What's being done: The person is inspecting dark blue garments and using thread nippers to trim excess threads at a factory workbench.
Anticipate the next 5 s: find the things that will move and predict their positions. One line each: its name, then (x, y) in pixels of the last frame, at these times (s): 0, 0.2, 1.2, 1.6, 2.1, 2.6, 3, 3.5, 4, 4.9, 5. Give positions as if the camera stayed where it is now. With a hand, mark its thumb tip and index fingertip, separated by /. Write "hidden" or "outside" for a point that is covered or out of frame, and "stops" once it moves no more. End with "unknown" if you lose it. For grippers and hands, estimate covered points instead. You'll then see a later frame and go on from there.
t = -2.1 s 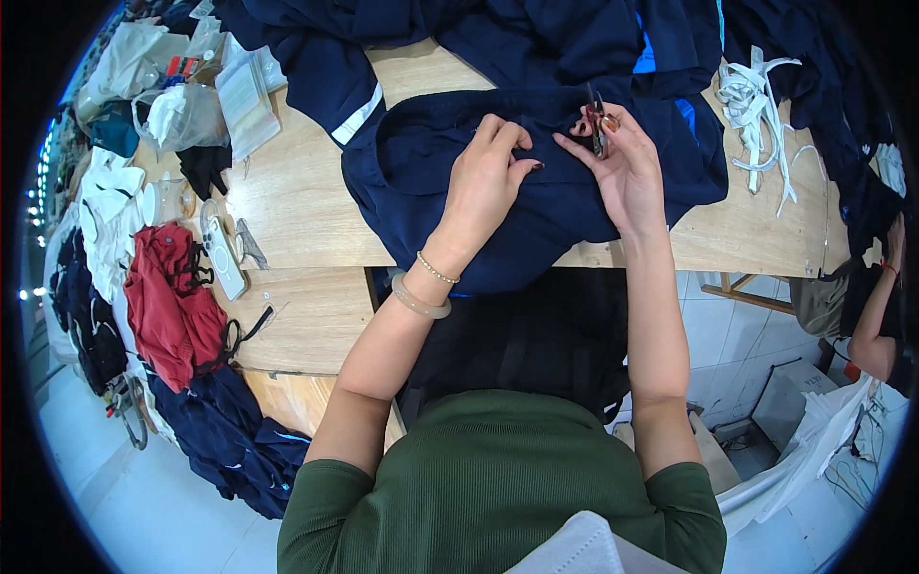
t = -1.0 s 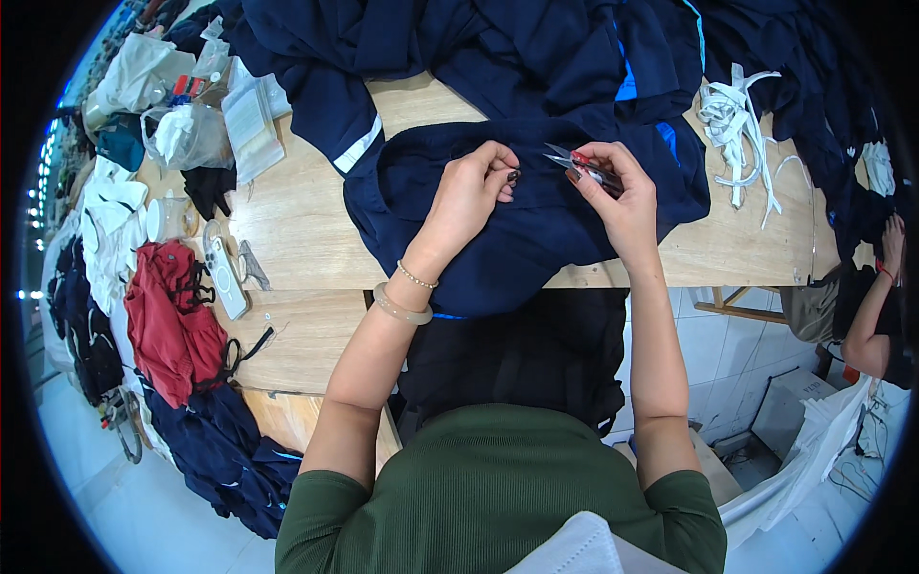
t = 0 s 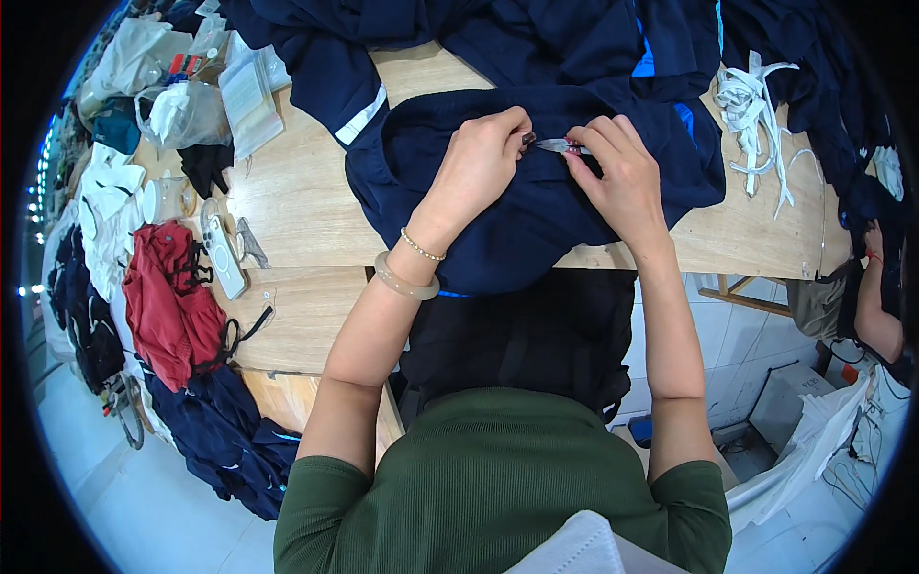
red-handled thread nippers: (564, 146) (561, 146) (575, 153) (569, 151) (573, 149) (574, 141) (576, 143) (588, 147) (571, 150) (611, 130) (606, 131)
left hand: (519, 131)/(522, 132) (520, 130)/(522, 132) (520, 139)/(522, 139) (519, 138)/(522, 140) (492, 125)/(496, 127) (532, 169)/(520, 154) (521, 167)/(515, 160) (522, 137)/(523, 139) (525, 133)/(521, 136) (539, 162)/(534, 136) (513, 128)/(515, 127)
right hand: (573, 155)/(575, 139) (571, 153)/(574, 139) (580, 161)/(585, 147) (574, 160)/(577, 146) (577, 158)/(583, 146) (579, 151)/(585, 135) (581, 155)/(587, 138) (591, 155)/(596, 138) (578, 159)/(582, 145) (606, 136)/(610, 125) (599, 138)/(604, 127)

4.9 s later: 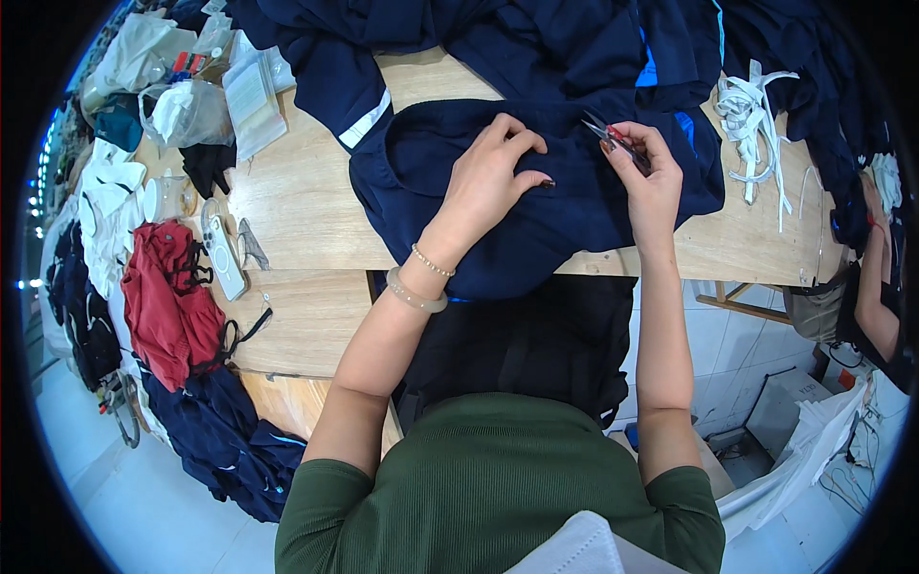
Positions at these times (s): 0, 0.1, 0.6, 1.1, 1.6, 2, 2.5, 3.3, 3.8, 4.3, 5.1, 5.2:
navy trousers with white logo: (537, 207) (538, 204) (538, 204) (540, 204) (536, 205) (536, 205) (537, 204) (528, 201) (526, 178) (549, 187) (563, 180) (560, 183)
red-handled thread nippers: (612, 138) (607, 139) (609, 140) (605, 142) (559, 157) (562, 153) (568, 162) (570, 151) (580, 139) (605, 142) (653, 121) (624, 155)
left hand: (540, 169)/(536, 143) (515, 135)/(516, 134) (517, 141)/(525, 125) (519, 152)/(521, 149) (518, 145)/(520, 146) (515, 146)/(519, 144) (515, 161)/(519, 152) (465, 120)/(477, 111) (513, 200)/(527, 191) (512, 170)/(534, 175) (499, 150)/(526, 151) (506, 148)/(526, 149)
right hand: (606, 143)/(611, 133) (599, 146)/(605, 135) (604, 148)/(607, 136) (600, 149)/(605, 136) (571, 165)/(571, 148) (569, 162)/(570, 147) (577, 169)/(578, 155) (574, 161)/(577, 148) (556, 154)/(569, 132) (595, 143)/(586, 153) (660, 139)/(646, 132) (620, 159)/(630, 148)

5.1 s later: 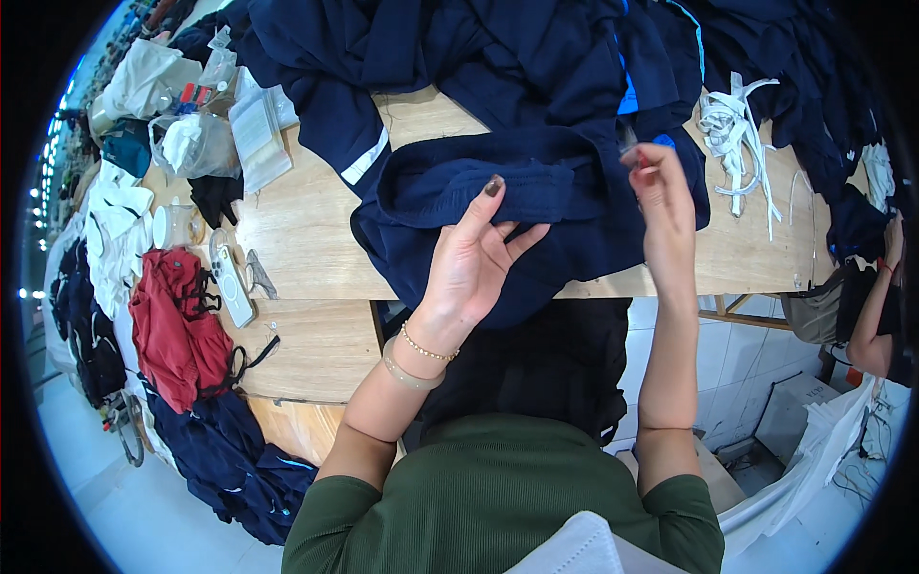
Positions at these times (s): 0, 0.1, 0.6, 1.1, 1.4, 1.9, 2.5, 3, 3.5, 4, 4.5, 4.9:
navy trousers with white logo: (549, 210) (546, 213) (538, 223) (538, 224) (537, 224) (539, 227) (534, 227) (535, 224) (537, 224) (514, 226) (519, 219) (517, 240)
red-handled thread nippers: (632, 146) (606, 182) (587, 183) (581, 184) (586, 184) (575, 188) (564, 193) (586, 194) (588, 191) (608, 195) (697, 183) (687, 174)
left hand: (488, 185)/(514, 185) (495, 182)/(514, 183) (493, 179)/(514, 181) (492, 181)/(511, 184) (490, 180)/(509, 180) (494, 184)/(516, 184) (499, 185)/(515, 177) (501, 182)/(522, 178) (502, 191)/(515, 186) (389, 201)/(365, 190) (341, 202)/(355, 193) (377, 187)/(389, 191)
right hand: (639, 164)/(627, 157) (602, 187)/(611, 174) (577, 199)/(596, 176) (573, 201)/(592, 175) (576, 201)/(596, 175) (571, 202)/(589, 178) (550, 184)/(549, 170) (576, 210)/(599, 182) (595, 197)/(606, 176) (595, 185)/(622, 172) (683, 168)/(675, 156) (658, 169)/(653, 174)

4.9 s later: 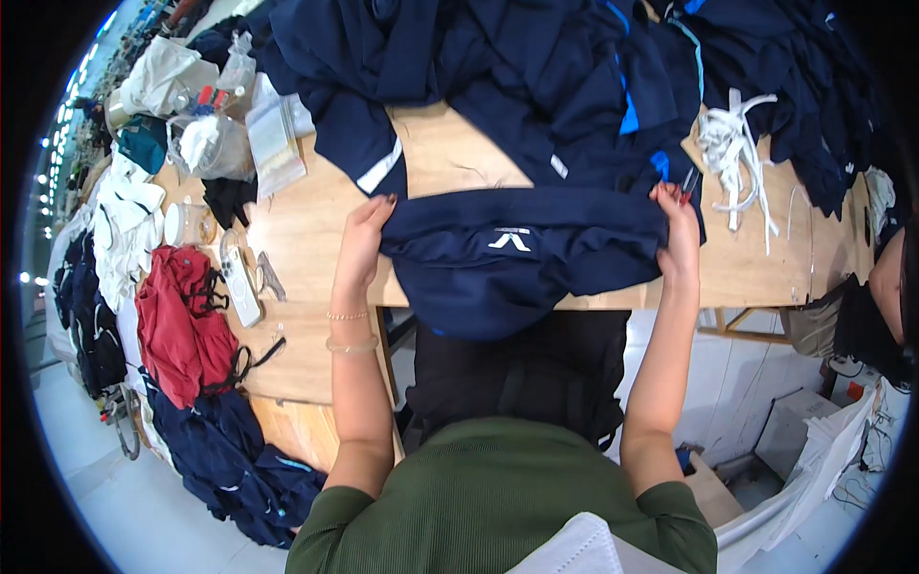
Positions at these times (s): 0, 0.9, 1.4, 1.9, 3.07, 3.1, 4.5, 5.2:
navy trousers with white logo: (520, 251) (530, 247) (532, 246) (528, 246) (528, 247) (529, 248) (528, 244) (566, 245)
red-handled thread nippers: (685, 189) (627, 166) (662, 169) (683, 187) (611, 155) (602, 157) (582, 142) (640, 196)
left hand: (387, 196)/(398, 201) (490, 160)/(491, 158) (510, 190)/(520, 167) (407, 112)/(406, 102) (508, 188)/(511, 179) (508, 186)/(509, 178) (429, 112)/(430, 103) (559, 205)/(550, 202)
right hand: (657, 185)/(653, 190) (601, 165)/(586, 167) (639, 162)/(621, 163) (661, 175)/(645, 175) (613, 164)/(618, 166) (602, 167)/(611, 164) (590, 153)/(595, 137) (643, 206)/(645, 208)

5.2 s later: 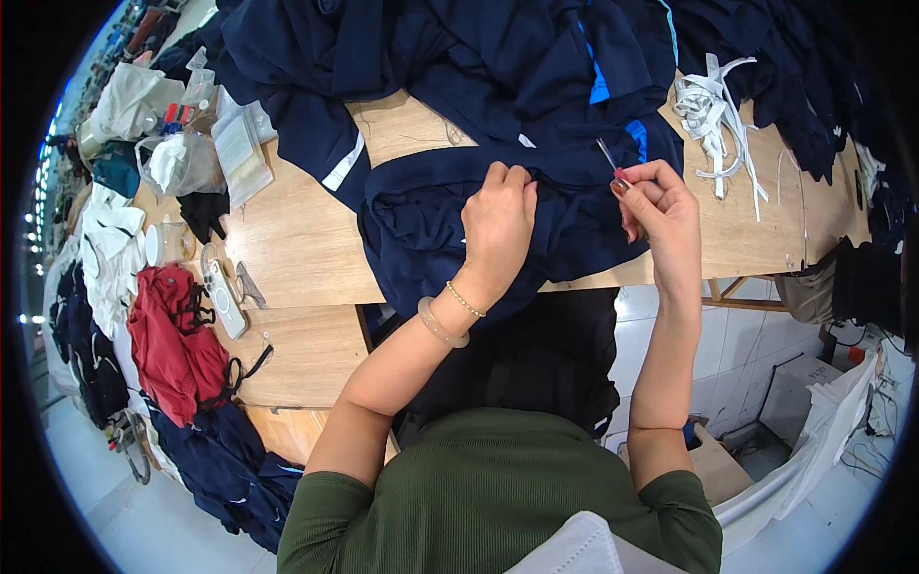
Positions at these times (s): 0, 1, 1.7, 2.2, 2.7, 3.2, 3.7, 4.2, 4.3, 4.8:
navy trousers with white logo: (543, 227) (544, 236) (518, 221) (526, 234) (520, 225) (515, 225) (507, 226) (523, 225) stops
red-handled thread nippers: (615, 169) (559, 199) (742, 211) (609, 175) (625, 140) (627, 141) (630, 161) (608, 183) (611, 174) (608, 169)
left hand: (531, 186)/(522, 183) (527, 197)/(525, 199) (273, 201)/(278, 190) (503, 223)/(509, 206) (477, 167)/(482, 159) (473, 169)/(482, 167) (366, 220)/(366, 207) (520, 177)/(526, 166) (518, 176)/(526, 169) (510, 179)/(523, 172)
right hand: (619, 180)/(621, 181) (559, 202)/(569, 211) (747, 215)/(738, 205) (585, 185)/(569, 183) (602, 142)/(585, 143) (603, 142)/(586, 143) (600, 162)/(592, 158) (574, 187)/(571, 168) (570, 179)/(568, 170) (568, 174)/(564, 174)

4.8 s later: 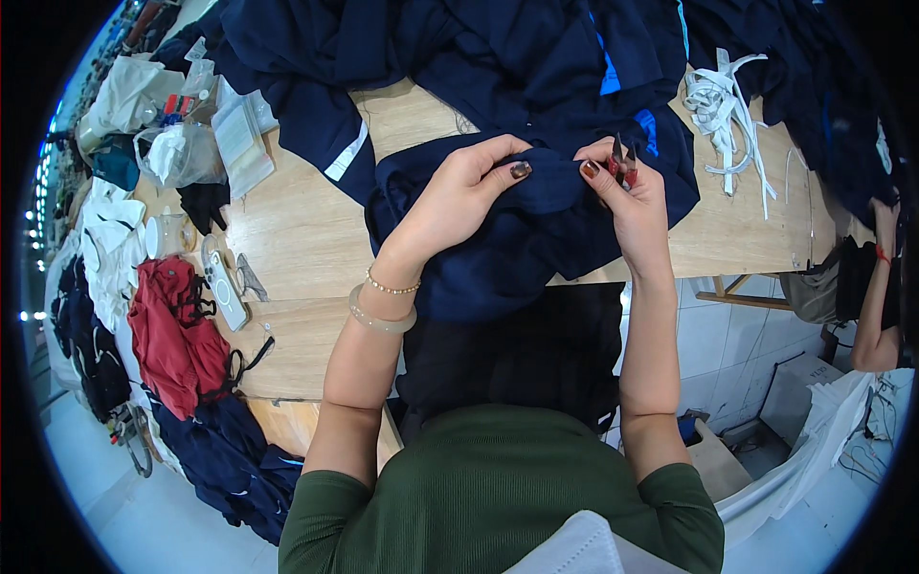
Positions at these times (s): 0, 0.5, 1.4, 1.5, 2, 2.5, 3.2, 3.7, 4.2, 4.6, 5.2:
navy trousers with white logo: (528, 218) (481, 229) (480, 231) (474, 230) (476, 230) (486, 245) (501, 241) (501, 241) (501, 241) (515, 222) (550, 218)
red-handled thread nippers: (622, 164) (521, 202) (497, 178) (484, 181) (499, 174) (488, 202) (482, 179) hidden hidden hidden (670, 163)
left hand: (521, 171)/(535, 164) (359, 189)/(368, 179) (393, 167)/(398, 177) (394, 168)/(400, 176) (379, 182)/(376, 178) (441, 205)/(455, 207) (447, 217)/(450, 223) (446, 216)/(449, 222) (446, 217)/(448, 224) (392, 247)/(411, 250) (586, 205)/(593, 185)
right hand: (581, 168)/(576, 168) (512, 205)/(509, 191) (461, 180)/(464, 162) (455, 176)/(456, 164) (463, 181)/(464, 178) (469, 211)/(483, 204) (460, 198)/(481, 196) (462, 196)/(483, 193) (457, 195)/(476, 194) (569, 144)/(573, 142) (649, 162)/(634, 165)

